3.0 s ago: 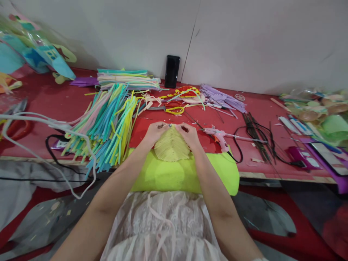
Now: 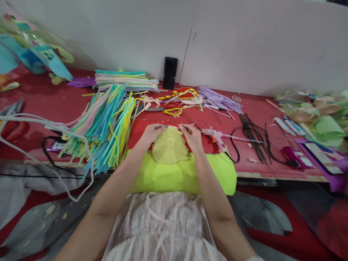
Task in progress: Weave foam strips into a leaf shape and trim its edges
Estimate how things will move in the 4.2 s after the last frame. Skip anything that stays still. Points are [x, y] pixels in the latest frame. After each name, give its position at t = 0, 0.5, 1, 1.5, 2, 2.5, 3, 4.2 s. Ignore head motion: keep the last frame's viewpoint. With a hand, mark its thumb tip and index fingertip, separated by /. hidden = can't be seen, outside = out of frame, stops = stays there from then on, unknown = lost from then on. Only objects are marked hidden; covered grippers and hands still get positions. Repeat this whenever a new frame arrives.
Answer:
pink hot glue gun: [215, 136] [216, 137] [221, 133] [216, 123] [187, 123] [194, 117] [195, 116] [193, 124]
right hand: [182, 127]/[180, 127] [225, 135]/[225, 139] [222, 136]/[223, 140] [205, 129]/[212, 130] [178, 135]/[186, 128] [184, 128]/[192, 127] [184, 127]/[192, 126] [183, 133]/[191, 131]

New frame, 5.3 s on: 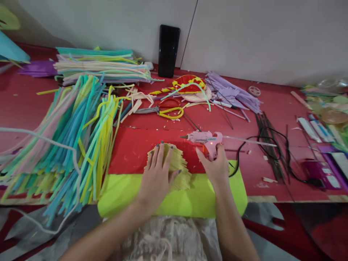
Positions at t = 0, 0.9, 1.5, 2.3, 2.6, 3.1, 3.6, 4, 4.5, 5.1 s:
pink hot glue gun: [207, 140] [186, 139] [195, 142] [192, 144] [193, 146] [197, 149] [200, 151] [204, 153] [224, 140] [223, 142]
left hand: [177, 169]/[172, 150] [170, 170]/[172, 155] stops
right hand: [197, 150]/[209, 148] [180, 151]/[189, 148] [188, 153]/[198, 152] [191, 156]/[195, 150] [193, 157]/[197, 151] [197, 159]/[201, 152] [200, 162]/[204, 156] [203, 164]/[208, 157] [222, 145]/[231, 145] [182, 158]/[180, 156]

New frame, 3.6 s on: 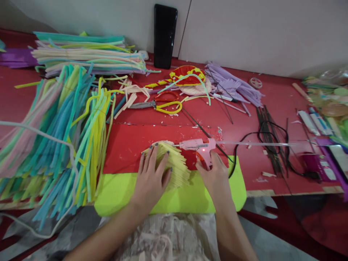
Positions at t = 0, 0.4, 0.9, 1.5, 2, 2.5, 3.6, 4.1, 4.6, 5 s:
pink hot glue gun: [200, 147] [203, 149] [225, 136] stops
right hand: [200, 159]/[204, 152] [203, 161]/[208, 154] [222, 141]/[232, 140] [180, 155]/[179, 154] [183, 148]/[177, 147] [185, 147]/[179, 147] [184, 149]/[178, 150] [184, 151]/[177, 149] stops

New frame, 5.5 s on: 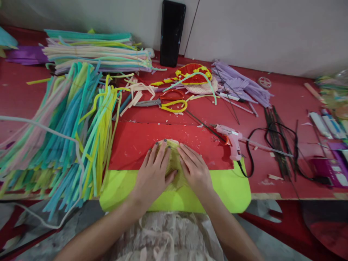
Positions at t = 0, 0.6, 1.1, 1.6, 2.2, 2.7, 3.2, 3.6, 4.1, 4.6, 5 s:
left hand: [173, 168]/[170, 149] [173, 168]/[170, 149] [173, 169]/[170, 149] [172, 169]/[168, 150] [170, 165]/[169, 146] [170, 165]/[170, 149] [169, 164]/[170, 149] [170, 164]/[171, 148] [170, 163]/[171, 149] [170, 164]/[173, 148] [160, 159]/[161, 143]

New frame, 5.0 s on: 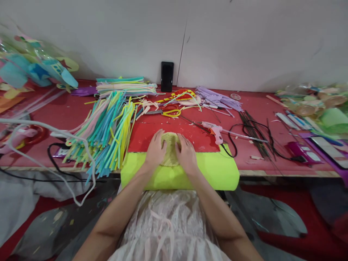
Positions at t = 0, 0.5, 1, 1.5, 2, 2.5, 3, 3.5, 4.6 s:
yellow woven leaf: [171, 149] [170, 149] [171, 149] [171, 149] [173, 125] [173, 123] [171, 136] stops
left hand: [164, 141]/[165, 131] [159, 141]/[161, 135] [167, 135]/[165, 130] [168, 139]/[168, 133] [166, 117]/[165, 114] [165, 131]/[163, 126] [160, 142]/[161, 144] [165, 152]/[169, 143] [177, 148]/[174, 146]
right hand: [178, 144]/[178, 135] [180, 144]/[179, 137] [190, 141]/[187, 136] [190, 142]/[187, 138] [207, 140]/[206, 136] [182, 131]/[181, 127] [180, 135]/[181, 129] [180, 133]/[181, 123] [219, 133]/[221, 134]

